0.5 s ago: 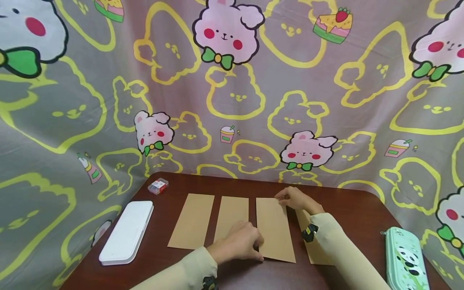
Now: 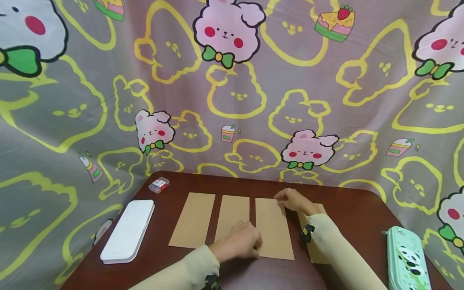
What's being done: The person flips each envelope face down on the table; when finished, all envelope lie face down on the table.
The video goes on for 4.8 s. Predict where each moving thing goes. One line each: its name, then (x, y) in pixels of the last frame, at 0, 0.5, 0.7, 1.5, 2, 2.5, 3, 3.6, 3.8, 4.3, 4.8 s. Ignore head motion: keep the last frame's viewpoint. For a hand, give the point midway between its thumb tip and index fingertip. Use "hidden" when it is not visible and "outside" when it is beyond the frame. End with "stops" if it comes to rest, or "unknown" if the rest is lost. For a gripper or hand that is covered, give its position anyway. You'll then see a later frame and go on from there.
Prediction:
left hand: (256, 257) (278, 251) (292, 252) (313, 266) (312, 264) (313, 263) (312, 263) (314, 260) (315, 253) (317, 251) (325, 240)
right hand: (276, 203) (288, 198) (303, 197) (321, 208) (323, 209) (323, 205) (327, 205) (324, 199) (320, 196) (310, 191) (308, 190)

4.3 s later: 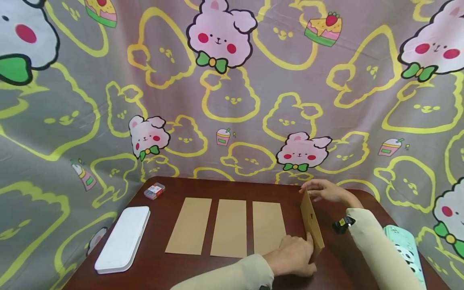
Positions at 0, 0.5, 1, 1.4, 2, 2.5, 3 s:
left hand: (313, 252) (321, 240) (332, 251) (334, 251) (336, 252) (326, 248) (315, 252)
right hand: (305, 192) (303, 192) (303, 193) (303, 195) (302, 208) (305, 204) (309, 202)

